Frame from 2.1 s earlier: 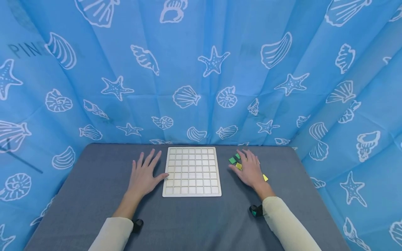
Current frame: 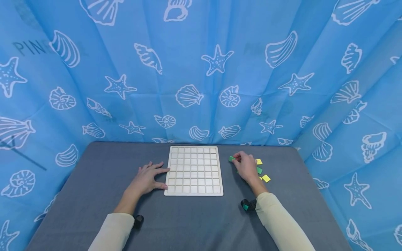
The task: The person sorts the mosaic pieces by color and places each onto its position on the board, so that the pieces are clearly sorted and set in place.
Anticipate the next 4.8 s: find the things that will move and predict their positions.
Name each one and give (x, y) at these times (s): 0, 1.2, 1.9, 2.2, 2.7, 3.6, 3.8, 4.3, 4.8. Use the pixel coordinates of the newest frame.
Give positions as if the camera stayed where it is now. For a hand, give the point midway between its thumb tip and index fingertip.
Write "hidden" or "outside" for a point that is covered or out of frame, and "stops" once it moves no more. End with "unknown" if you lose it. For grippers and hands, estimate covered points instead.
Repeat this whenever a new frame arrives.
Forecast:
green square mosaic tile: (231, 159) (213, 165) (204, 168) (197, 170) (188, 173) (175, 178) (173, 179) stops
right hand: (237, 158) (218, 163) (209, 167) (202, 168) (193, 171) (180, 177) (178, 178) (175, 179) (175, 181)

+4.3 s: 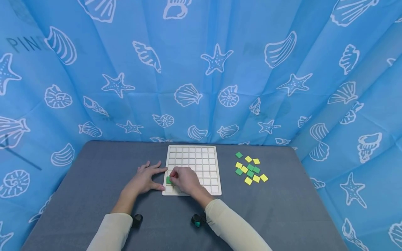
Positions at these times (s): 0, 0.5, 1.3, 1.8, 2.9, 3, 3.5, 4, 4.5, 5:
right hand: (174, 179) (173, 181) (179, 169) (183, 167) (207, 162) (208, 161) (220, 159) (232, 156) (242, 154) (244, 155)

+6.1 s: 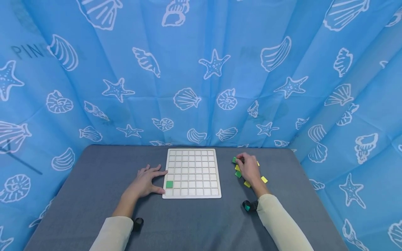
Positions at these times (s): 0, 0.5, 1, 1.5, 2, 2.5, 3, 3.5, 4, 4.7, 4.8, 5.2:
green square mosaic tile: (235, 160) (229, 162) (220, 166) (213, 168) (201, 171) (190, 176) (180, 181) (177, 184) stops
right hand: (240, 159) (235, 161) (225, 165) (217, 166) (206, 170) (194, 174) (184, 179) (181, 182) (180, 184) (182, 180) (182, 179) (187, 175)

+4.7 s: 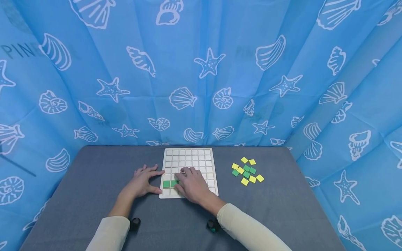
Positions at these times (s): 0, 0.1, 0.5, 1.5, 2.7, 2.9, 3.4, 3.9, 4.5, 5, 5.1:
green square mosaic tile: (236, 173) (236, 173) (236, 173) (236, 173) (236, 173) (236, 173) (235, 172) (234, 172) (232, 170) (225, 171) (223, 172)
right hand: (179, 180) (179, 179) (184, 175) (205, 171) (230, 170) (233, 170) (239, 172) (238, 173) (235, 171) (228, 171) (226, 171)

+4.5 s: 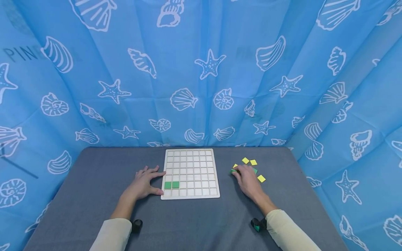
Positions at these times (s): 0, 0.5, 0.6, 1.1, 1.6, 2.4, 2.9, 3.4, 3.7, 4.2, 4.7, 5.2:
green square mosaic tile: (233, 171) (226, 171) (224, 172) (216, 174) (206, 176) (192, 182) (184, 184) stops
right hand: (236, 172) (229, 171) (227, 172) (221, 171) (211, 175) (197, 180) (190, 182) (187, 183) (187, 184) (189, 181) (195, 175) (200, 172)

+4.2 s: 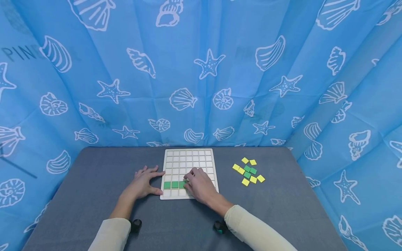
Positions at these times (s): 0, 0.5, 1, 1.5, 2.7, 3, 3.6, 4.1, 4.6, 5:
right hand: (188, 181) (195, 175) (199, 172) (208, 169) unknown

